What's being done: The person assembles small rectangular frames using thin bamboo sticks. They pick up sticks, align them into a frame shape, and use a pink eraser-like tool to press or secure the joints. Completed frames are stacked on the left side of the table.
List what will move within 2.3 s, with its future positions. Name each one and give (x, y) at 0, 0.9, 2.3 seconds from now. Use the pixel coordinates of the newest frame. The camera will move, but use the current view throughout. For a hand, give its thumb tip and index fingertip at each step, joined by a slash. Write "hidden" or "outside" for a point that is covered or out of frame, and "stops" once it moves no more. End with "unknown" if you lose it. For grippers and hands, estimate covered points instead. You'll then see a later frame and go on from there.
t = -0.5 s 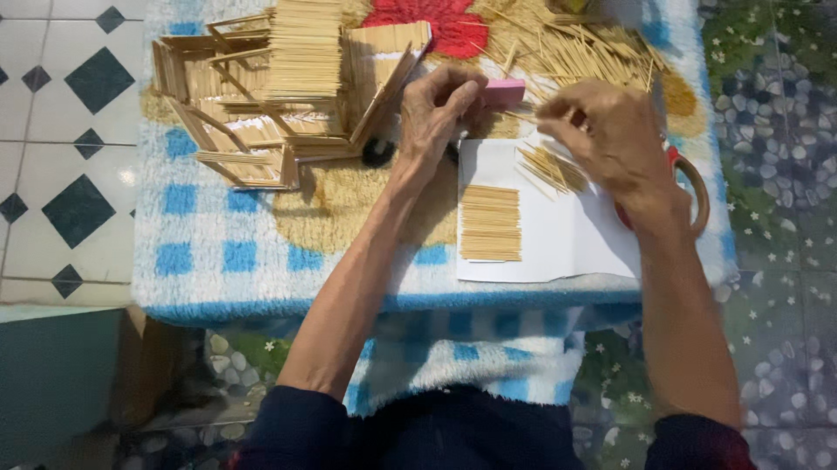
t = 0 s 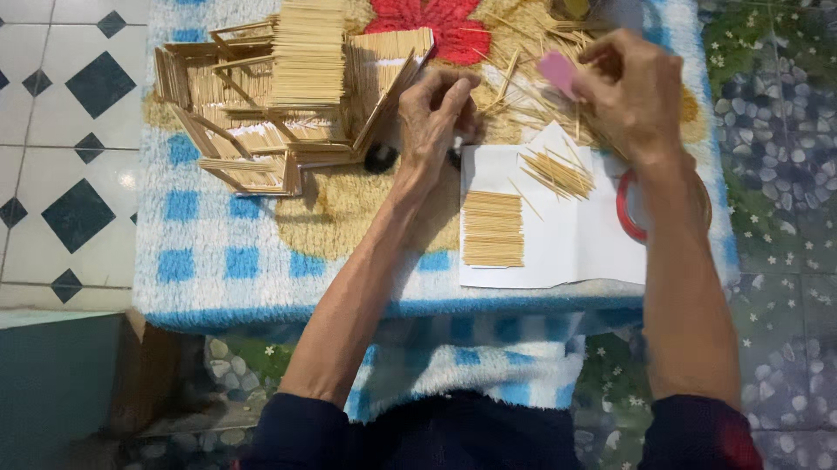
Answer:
thin bamboo stick: (507, 76) (507, 76) (494, 63)
right hand: (578, 77)/(585, 60) (503, 10)/(505, 11) (515, 68)/(516, 70)

